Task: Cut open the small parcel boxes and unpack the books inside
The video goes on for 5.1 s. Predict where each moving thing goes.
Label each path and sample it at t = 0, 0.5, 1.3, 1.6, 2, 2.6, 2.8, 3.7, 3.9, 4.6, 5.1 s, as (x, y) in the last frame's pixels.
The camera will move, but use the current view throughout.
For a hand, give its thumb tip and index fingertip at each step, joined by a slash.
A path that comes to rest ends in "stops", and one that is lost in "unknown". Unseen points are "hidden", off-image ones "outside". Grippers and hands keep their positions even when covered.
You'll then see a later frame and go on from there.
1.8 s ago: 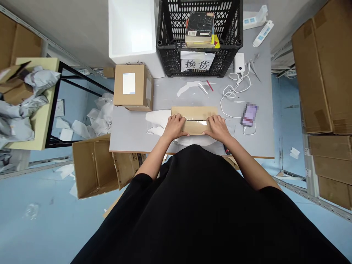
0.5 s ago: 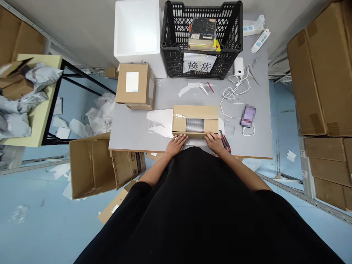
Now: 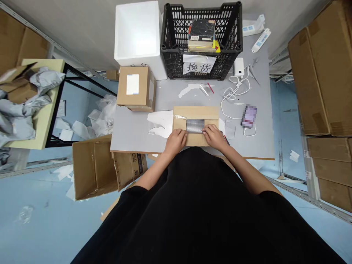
white foam wrap sheet: (195, 126) (195, 126) (195, 126) (195, 126) (195, 126) (195, 126) (195, 126) (195, 126) (195, 126) (193, 119) (192, 120)
left hand: (184, 136)/(187, 134) (194, 131)/(193, 119) (178, 117)/(180, 107) (174, 112)/(178, 110) (178, 102)/(175, 103) (179, 102)/(179, 100) (188, 110)/(184, 100) (170, 121)/(172, 119) (172, 118)/(175, 121) (187, 119)/(190, 112) (188, 117)/(191, 113)
right hand: (205, 133)/(201, 132) (197, 129)/(197, 126) (204, 120)/(206, 111) (209, 115)/(206, 110) (201, 115)/(203, 104) (206, 116)/(205, 106) (213, 113)/(211, 102) (220, 115)/(218, 114) (215, 116)/(214, 117) (204, 116)/(202, 111) (198, 123)/(198, 112)

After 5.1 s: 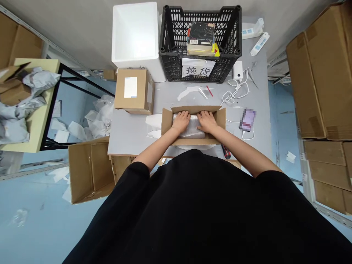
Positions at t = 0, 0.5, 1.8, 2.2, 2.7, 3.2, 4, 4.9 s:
long cardboard parcel box: (194, 124) (194, 124) (194, 124) (194, 124) (194, 124) (194, 124) (194, 125) (250, 176)
small stack of books: (193, 124) (194, 126) (120, 117) (102, 142) (144, 143) (152, 139) (155, 138) (155, 138)
white foam wrap sheet: (191, 127) (192, 129) (120, 141) (106, 159) (142, 152) (151, 146) (156, 146) (156, 146)
left hand: (187, 121)/(190, 118) (185, 128)/(189, 121) (121, 134)/(117, 124) (110, 154)/(111, 147) (143, 147)/(145, 143) (153, 145)/(147, 143) (168, 125)/(172, 122) (229, 150)/(231, 147)
right hand: (198, 128)/(198, 117) (201, 129)/(201, 123) (136, 128)/(142, 92) (129, 151)/(135, 141) (151, 140)/(152, 141) (164, 146)/(164, 144) (216, 126)/(212, 125) (259, 202)/(255, 197)

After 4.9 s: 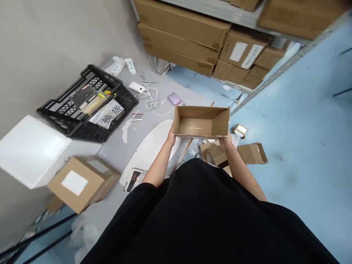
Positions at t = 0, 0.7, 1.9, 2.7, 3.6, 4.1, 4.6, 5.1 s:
long cardboard parcel box: (201, 122) (243, 140) hidden hidden hidden hidden hidden hidden
small stack of books: (135, 180) (135, 180) (135, 180) (140, 188) (146, 179) (155, 159) (159, 152) (155, 154)
white foam wrap sheet: (141, 181) (141, 181) (141, 181) (144, 191) (151, 182) (161, 163) (164, 156) (161, 159)
left hand: (178, 126)/(179, 123) (225, 122)/(225, 121) (143, 158)/(146, 153) (125, 206)/(128, 199) (146, 186)/(143, 190) (155, 165)/(150, 169) (158, 157)/(154, 160) (154, 161)/(151, 164)

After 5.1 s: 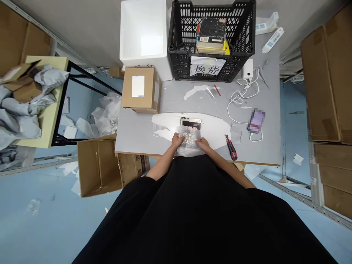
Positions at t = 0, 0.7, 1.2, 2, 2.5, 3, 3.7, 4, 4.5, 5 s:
small stack of books: (190, 133) (197, 134) (209, 135) (203, 135) (193, 133) stops
white foam wrap sheet: (189, 142) (195, 143) (205, 142) (194, 138) (182, 134) (183, 135) (184, 138) (186, 142) (216, 141) (219, 143)
left hand: (185, 137)/(181, 136) (193, 140)/(195, 136) (197, 140)/(199, 137) (182, 141)/(180, 143) (169, 138)/(167, 139) (173, 135)/(171, 130) (178, 140)/(179, 140) (185, 138)/(185, 139) (200, 142)/(202, 141) (184, 141)/(180, 139)
right hand: (195, 141)/(197, 141) (194, 135)/(199, 135) (213, 137)/(216, 136) (207, 138)/(207, 137) (198, 137)/(201, 136) (197, 141)/(202, 136) (193, 144)/(197, 137) (193, 137)/(195, 136) (228, 142)/(226, 143) (223, 144)/(226, 138)

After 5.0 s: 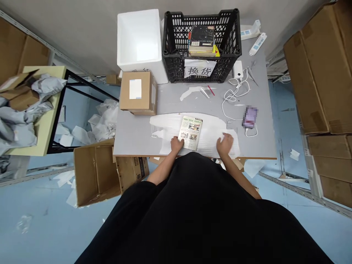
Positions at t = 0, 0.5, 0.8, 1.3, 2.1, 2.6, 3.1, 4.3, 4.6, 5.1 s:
left hand: (182, 140)/(178, 138) (182, 140)/(179, 140) (184, 141)/(180, 140) (186, 141)/(182, 140) (186, 140)/(182, 137) (196, 148)/(193, 141) (187, 141)/(184, 137) (196, 143)/(193, 138) (185, 138)/(179, 133) (188, 142)/(185, 141)
right hand: (220, 140)/(222, 134) (195, 140)/(197, 137) (194, 139)/(197, 137) (195, 139)/(198, 136) (187, 138)/(191, 133) (190, 135)/(195, 133) (197, 138)/(203, 136) (191, 130)/(193, 128) (193, 135)/(191, 135) (195, 141)/(196, 139)

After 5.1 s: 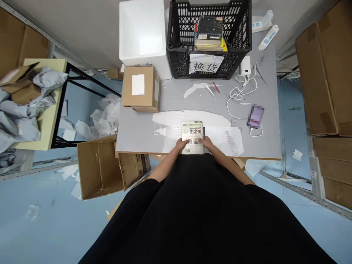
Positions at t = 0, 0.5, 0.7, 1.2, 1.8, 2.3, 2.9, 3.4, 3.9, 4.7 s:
small stack of books: (193, 137) (193, 136) (193, 135) (193, 130) (199, 136) (199, 130) (206, 63) (212, 14) (208, 24) (208, 22)
white foam wrap sheet: (218, 140) (218, 140) (218, 140) (218, 140) (218, 140) (218, 140) (218, 140) (218, 140) (218, 140) (203, 136)
right hand: (198, 139)/(200, 138) (198, 139)/(199, 138) (198, 137)/(197, 137) (193, 128)/(193, 129) (203, 136)/(204, 135) (204, 129)/(204, 130) (211, 66)/(214, 61) (217, 18)/(220, 16) (214, 24)/(214, 25) (206, 130)/(208, 125)

